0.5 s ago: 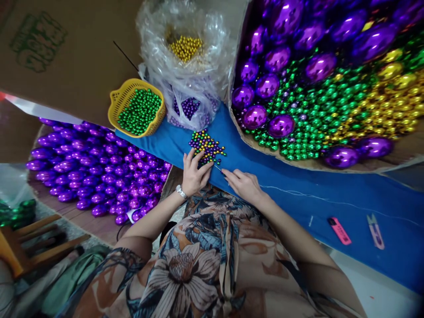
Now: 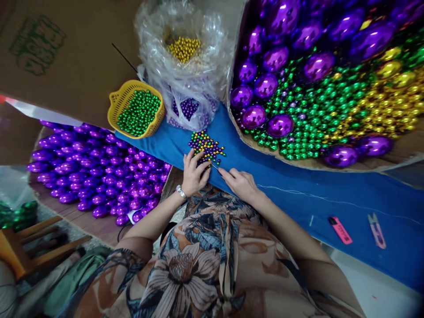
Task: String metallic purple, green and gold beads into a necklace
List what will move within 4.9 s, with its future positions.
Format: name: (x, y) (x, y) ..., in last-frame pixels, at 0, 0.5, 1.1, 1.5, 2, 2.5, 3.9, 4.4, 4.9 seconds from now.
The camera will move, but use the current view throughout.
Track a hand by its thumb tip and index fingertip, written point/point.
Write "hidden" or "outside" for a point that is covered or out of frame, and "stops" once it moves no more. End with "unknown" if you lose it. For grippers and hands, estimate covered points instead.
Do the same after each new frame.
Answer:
beading needle with thread and strung beads: (217, 168) (216, 167) (223, 165) (224, 167) (223, 168) (223, 165) (222, 164) (227, 160) (226, 159)
left hand: (209, 169)/(211, 163) (210, 170)/(212, 164) (215, 170)/(216, 163) (216, 171)/(218, 163) (216, 171)/(217, 164) (216, 170)/(217, 163) (212, 167)/(213, 160) (219, 162)/(222, 152) (218, 161)/(220, 153)
right hand: (227, 178)/(219, 169) (222, 177)/(217, 168) (230, 176)/(227, 166) (231, 177)/(228, 168) (230, 178)/(226, 170) (230, 176)/(227, 167) (227, 176)/(225, 166) (232, 171)/(230, 161) (231, 170)/(229, 161)

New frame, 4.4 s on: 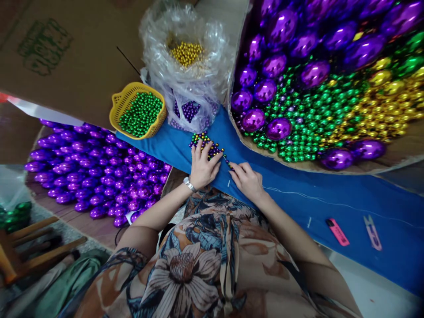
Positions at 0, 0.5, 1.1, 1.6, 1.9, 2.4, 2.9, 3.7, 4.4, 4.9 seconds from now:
left hand: (219, 163)/(222, 154) (218, 163)/(220, 155) (218, 163)/(220, 155) (222, 164)/(223, 155) (224, 163)/(225, 154) (225, 165)/(227, 159) (217, 157)/(219, 149) (216, 153)/(217, 148) (217, 154)/(214, 157) (217, 154)/(215, 158)
right hand: (231, 172)/(230, 163) (231, 172)/(229, 163) (228, 171)/(227, 162) (235, 170)/(235, 160) (234, 171)/(234, 163) (231, 172)/(232, 161) (228, 168)/(228, 159) (227, 168)/(227, 158) (232, 174)/(232, 160) (223, 171)/(223, 154)

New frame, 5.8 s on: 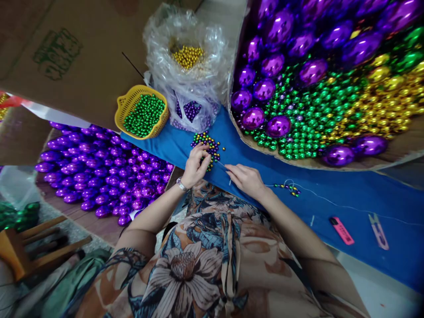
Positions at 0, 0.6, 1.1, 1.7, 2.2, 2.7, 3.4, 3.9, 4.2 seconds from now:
beading needle with thread and strung beads: (220, 163) (216, 173) (216, 173) (215, 172) (222, 165) (223, 164) (219, 165) (219, 171) (218, 171)
left hand: (209, 157)/(209, 159) (206, 176)/(209, 171) (208, 175)/(209, 170) (206, 174)/(209, 168) (213, 169)/(214, 162) (212, 163)/(217, 157) (206, 164)/(208, 159) (209, 171)/(213, 166) (209, 170)/(212, 165)
right hand: (227, 173)/(224, 166) (223, 181)/(219, 176) (222, 180)/(218, 175) (220, 179)/(217, 174) (230, 175)/(226, 167) (229, 173)/(227, 167) (226, 175)/(224, 168) (226, 179)/(222, 173) (224, 179)/(220, 172)

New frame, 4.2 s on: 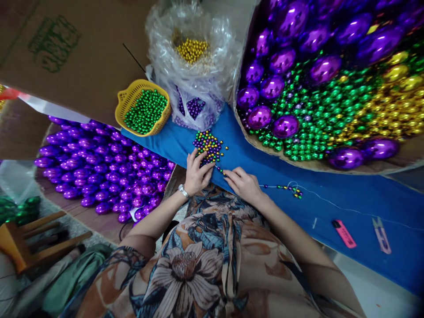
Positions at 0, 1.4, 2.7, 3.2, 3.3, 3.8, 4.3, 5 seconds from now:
beading needle with thread and strung beads: (221, 170) (224, 166) (224, 161) (223, 161) (223, 162) (228, 161) (227, 160) (221, 166)
left hand: (211, 169)/(214, 164) (215, 167)/(218, 159) (215, 163)/(216, 156) (215, 163)/(216, 156) (215, 163)/(217, 156) (218, 162)/(220, 156) (218, 160)/(220, 153) (208, 164)/(209, 159)
right hand: (226, 179)/(223, 172) (230, 175)/(228, 167) (228, 171)/(226, 163) (228, 171)/(227, 163) (227, 171)/(226, 164) (231, 171)/(231, 162) (231, 170)/(230, 162) (226, 175)/(224, 167)

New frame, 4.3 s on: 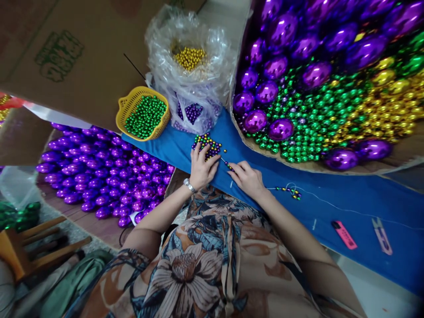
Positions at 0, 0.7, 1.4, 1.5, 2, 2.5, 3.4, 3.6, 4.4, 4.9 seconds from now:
beading needle with thread and strung beads: (226, 163) (220, 169) (219, 166) (219, 166) (219, 165) (222, 160) (228, 164) stops
left hand: (217, 163)/(219, 156) (207, 167)/(208, 162) (211, 167)/(213, 160) (211, 167)/(212, 161) (213, 168)/(214, 161) (214, 159)/(216, 151) (216, 160)/(217, 154) (217, 160)/(218, 154) (214, 156)/(212, 156) (214, 158)/(213, 159)
right hand: (230, 172)/(229, 165) (225, 178)/(223, 169) (223, 174)/(222, 166) (223, 174)/(222, 167) (221, 174)/(221, 165) (224, 168)/(225, 160) (243, 180)/(244, 178) (245, 178)/(243, 178) (245, 177)/(244, 176) (237, 175)/(238, 168)

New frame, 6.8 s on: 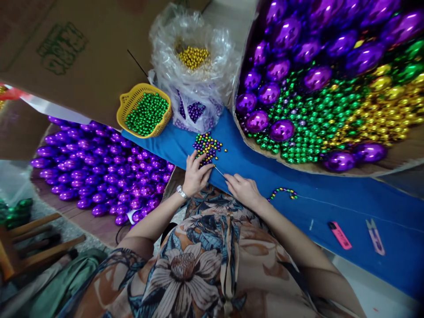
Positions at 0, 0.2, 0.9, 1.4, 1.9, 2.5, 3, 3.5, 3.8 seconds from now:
beading needle with thread and strung beads: (220, 172) (220, 172) (216, 171) (217, 169) (217, 168) (222, 163) (222, 166) (214, 174) (215, 177)
left hand: (210, 170)/(213, 165) (209, 170)/(213, 166) (207, 170)/(209, 165) (209, 170)/(210, 166) (209, 168)/(210, 163) (214, 166)/(214, 160) (216, 168)/(218, 162) (202, 173)/(203, 169) (205, 179)/(209, 174)
right hand: (227, 182)/(224, 175) (228, 182)/(224, 176) (224, 181)/(220, 174) (224, 178)/(220, 172) (224, 178)/(220, 171) (229, 174)/(227, 168) (226, 174)/(224, 166) (223, 184)/(219, 178) (224, 187)/(220, 180)

